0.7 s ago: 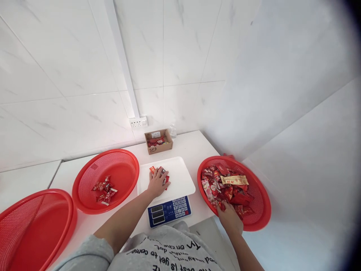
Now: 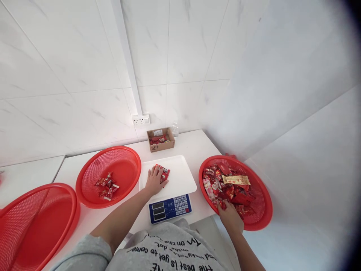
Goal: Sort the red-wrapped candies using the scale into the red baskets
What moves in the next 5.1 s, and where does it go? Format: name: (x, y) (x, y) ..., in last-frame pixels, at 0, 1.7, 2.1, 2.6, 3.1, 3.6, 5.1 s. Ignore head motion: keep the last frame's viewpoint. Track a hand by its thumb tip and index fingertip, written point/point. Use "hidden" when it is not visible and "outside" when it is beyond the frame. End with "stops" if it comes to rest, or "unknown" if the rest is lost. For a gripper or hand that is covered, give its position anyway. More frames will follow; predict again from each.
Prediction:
red plastic basket: (35, 228) (49, 181) (103, 164) (111, 164) stops
red plastic basket: (109, 177) (88, 232) (33, 242) stops
small bunch of red-wrapped candies: (162, 173) (159, 176) (159, 176) (159, 176) (162, 175) (163, 176) (143, 170)
left hand: (167, 180)/(163, 169) (71, 193)/(76, 185) (86, 198)/(99, 184) (117, 189)/(122, 180) (159, 185)/(162, 173) (142, 168)/(140, 162) (145, 168)/(146, 165)

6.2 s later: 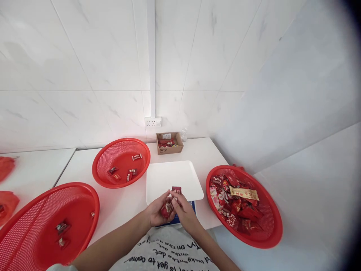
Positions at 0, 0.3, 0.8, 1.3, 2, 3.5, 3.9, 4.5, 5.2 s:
dark red candy packet: (177, 190) (180, 195) (173, 181) stops
handful of red-wrapped candies: (167, 209) (157, 215) (166, 210) (173, 210) (172, 202) (173, 190) (171, 193) (164, 187) (178, 198)
left hand: (171, 191)/(175, 198) (165, 201)/(165, 204) (166, 196)/(169, 199) (173, 206)/(171, 211) (169, 196)/(164, 203) (172, 191)/(176, 191) (171, 194)/(174, 193) (168, 188)/(166, 185) (177, 190)/(180, 190)
right hand: (174, 200)/(169, 192) (177, 195)/(178, 184) (165, 221)/(162, 203) (176, 203)/(174, 209) (176, 206)/(181, 214) (219, 200)/(216, 200) (220, 198)/(220, 192) (216, 191)/(222, 187) (226, 198)/(224, 189)

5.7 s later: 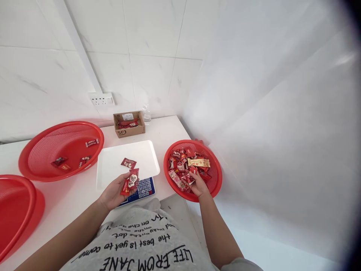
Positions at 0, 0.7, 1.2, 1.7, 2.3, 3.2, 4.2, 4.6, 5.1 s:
handful of red-wrapped candies: (130, 183) (120, 186) (116, 186) (118, 178) (120, 182) (117, 189) (122, 187) stops
red and white candy packet: (191, 178) (187, 177) (167, 174) (133, 179) (131, 181) (125, 183) (122, 173) stops
left hand: (132, 175)/(135, 174) (123, 176)/(127, 175) (122, 177)/(125, 175) (124, 177)/(126, 175) (121, 177)/(121, 175) (122, 178)/(121, 179) (121, 183)/(119, 181) (120, 180)/(119, 188) (120, 181)/(119, 190)
right hand: (190, 172)/(192, 165) (191, 170)/(187, 168) (169, 164)/(168, 164) (134, 169)/(134, 168) (135, 174)/(135, 174) (130, 182)/(136, 185) (121, 191)/(126, 193) (122, 189)/(127, 193) (125, 185)/(128, 190)

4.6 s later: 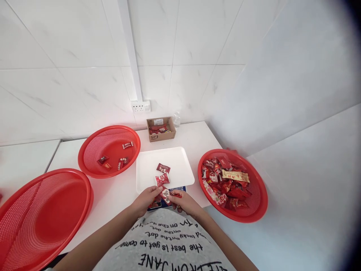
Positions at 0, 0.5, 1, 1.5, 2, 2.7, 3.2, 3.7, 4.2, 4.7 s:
handful of red-wrapped candies: (166, 195) (167, 194) (168, 195) (167, 192) (161, 194) (171, 189) (173, 190) (186, 197) (185, 198) (183, 200)
slim dark red candy packet: hidden hidden hidden hidden hidden hidden (167, 191) (150, 171) (154, 169) (155, 169)
left hand: (164, 186)/(161, 194) (164, 188)/(162, 196) (164, 186)/(162, 198) (164, 184)/(162, 195) (165, 178)/(166, 189) (169, 186)/(166, 187) (166, 182)/(163, 190) (149, 169)/(148, 176) (153, 173)/(149, 176) (162, 184)/(161, 173)
right hand: (167, 196)/(169, 200) (168, 192)/(170, 197) (170, 192)/(169, 196) (169, 194)/(172, 199) (174, 190)/(170, 189) (174, 186)/(175, 190) (172, 187)/(175, 193) (179, 191)/(179, 193) (178, 192)/(177, 194) (177, 195)/(175, 195)

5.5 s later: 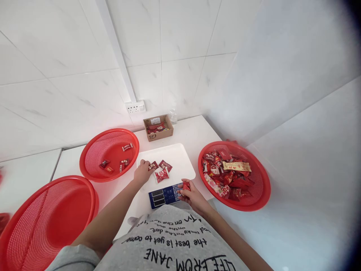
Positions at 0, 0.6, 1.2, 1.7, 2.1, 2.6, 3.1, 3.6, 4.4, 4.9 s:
dark red candy packet: (166, 166) (166, 166) (166, 166) (166, 166) (166, 166) (165, 163) (162, 156) stops
handful of red-wrapped candies: (186, 189) (180, 179) (174, 196) (181, 197) (182, 201) (180, 198) (181, 198) (181, 198) stops
slim dark red candy packet: (153, 166) (145, 180) hidden hidden hidden hidden hidden hidden hidden hidden
small bright red candy: (186, 185) (172, 171) (172, 171) (172, 171) (172, 171) (172, 171) (175, 171) (175, 166) (175, 166) (167, 162)
left hand: (153, 168)/(151, 166) (149, 177)/(148, 181) (175, 193)/(175, 183) (188, 204)/(189, 183) (190, 213)/(194, 189) (168, 170)/(170, 169) (173, 179)/(176, 170) (171, 170)/(169, 156) (162, 173)/(163, 164) (170, 171)/(170, 166)
right hand: (180, 190)/(182, 181) (177, 177)/(179, 172) (173, 186)/(166, 184) (179, 184)/(169, 180) (173, 192)/(168, 192) (175, 194)/(170, 187) stops

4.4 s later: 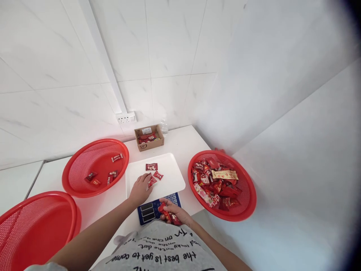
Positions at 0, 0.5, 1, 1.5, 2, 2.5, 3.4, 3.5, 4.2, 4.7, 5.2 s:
dark red candy packet: (152, 167) (152, 167) (147, 169) (143, 176) (143, 176) (143, 176) (143, 176) (143, 176) (143, 176) (143, 176) hidden
handful of red-wrapped candies: (168, 215) (169, 215) (169, 216) (170, 203) (169, 202) (168, 209) (167, 213) (166, 213) (167, 213) (170, 216) (171, 217)
left hand: (151, 185)/(153, 175) (160, 182)/(161, 178) (150, 177)/(148, 168) (160, 192)/(160, 187) (163, 195)/(162, 194) (165, 210)/(167, 196) (159, 199)/(158, 201) (160, 202)/(159, 202) (156, 192)/(153, 197) (150, 182)/(150, 182) (152, 178)/(154, 176)
right hand: (165, 209)/(160, 201) (165, 209)/(161, 202) (164, 209)/(161, 202) (168, 192)/(169, 187) (169, 189)/(167, 185) (163, 201)/(161, 194) (163, 208)/(161, 193) (163, 209)/(160, 193) (163, 201)/(161, 202) (163, 201)/(163, 203) (163, 202)/(163, 204)

